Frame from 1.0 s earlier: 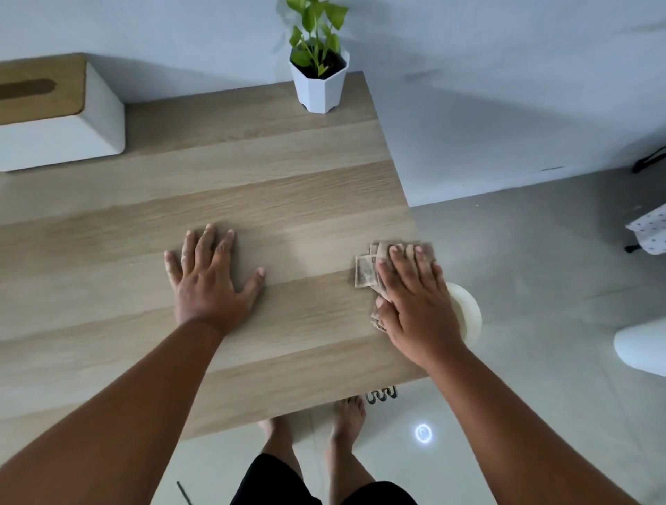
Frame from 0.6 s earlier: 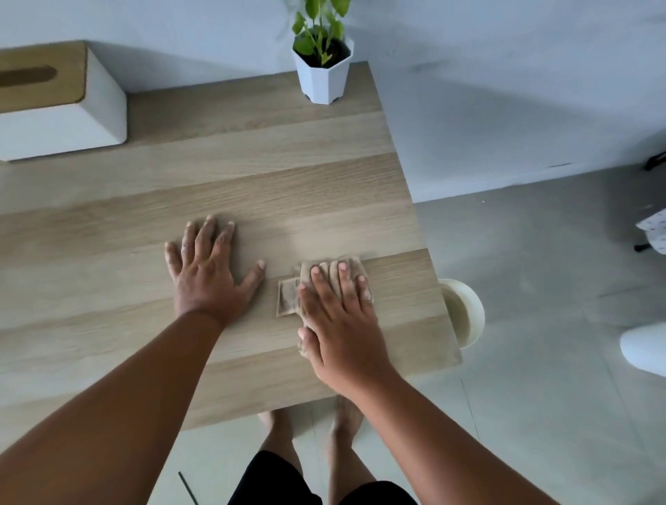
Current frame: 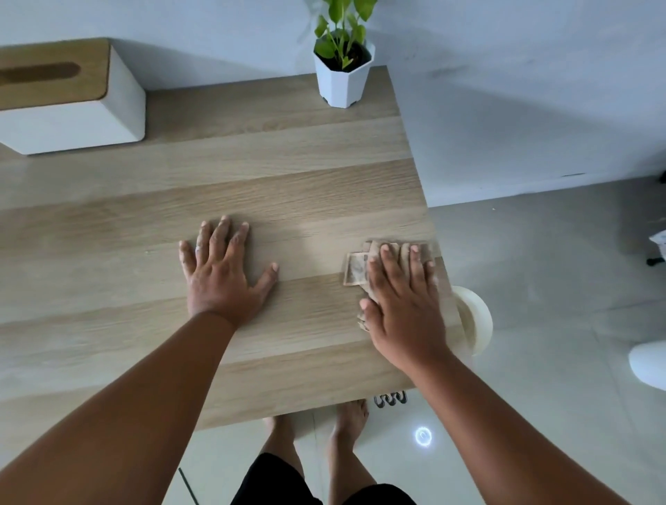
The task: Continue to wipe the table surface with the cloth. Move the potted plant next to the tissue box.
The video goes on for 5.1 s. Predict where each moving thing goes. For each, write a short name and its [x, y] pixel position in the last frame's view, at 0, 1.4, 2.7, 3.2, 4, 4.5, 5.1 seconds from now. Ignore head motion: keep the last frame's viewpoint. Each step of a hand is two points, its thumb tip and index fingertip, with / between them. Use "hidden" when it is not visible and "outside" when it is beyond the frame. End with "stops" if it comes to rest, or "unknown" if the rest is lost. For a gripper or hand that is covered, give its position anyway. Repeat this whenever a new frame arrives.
beige folded cloth: [390, 278] [416, 325] [411, 328] [411, 328] [411, 328] [411, 328] hidden
green plant in white pot: [343, 69] [343, 69] [343, 69] [343, 69] [346, 64] [335, 64] [260, 74]
left hand: [272, 263]/[241, 226] [273, 263]/[240, 226] [141, 227]/[124, 204] [149, 224]/[128, 197] stops
right hand: [369, 297]/[376, 257] [405, 348]/[404, 304] [313, 227]/[337, 207] [297, 128]/[352, 107] [308, 80]/[373, 55] [304, 79]/[355, 52] [233, 97]/[280, 66]

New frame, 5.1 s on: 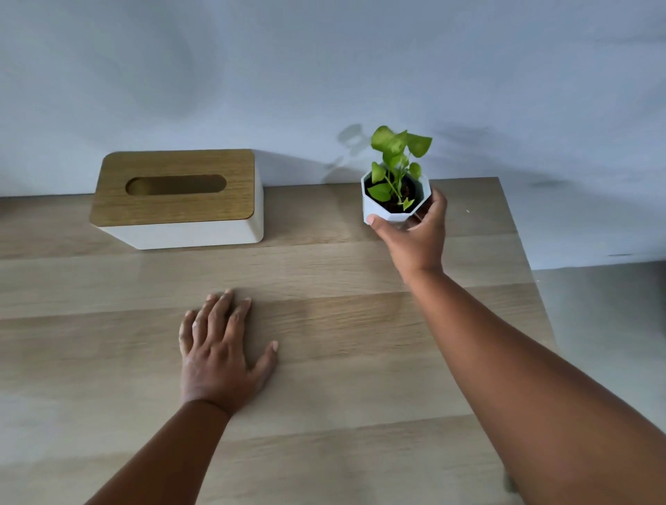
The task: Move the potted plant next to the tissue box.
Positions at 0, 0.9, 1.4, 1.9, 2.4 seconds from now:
green plant in white pot: [395, 194] [302, 190] stops
left hand: [271, 343]/[244, 305] [243, 358]/[216, 311] stops
right hand: [371, 218]/[418, 188] [277, 214]/[324, 180] [271, 213]/[318, 180] [271, 214]/[319, 181] [267, 217]/[321, 181]

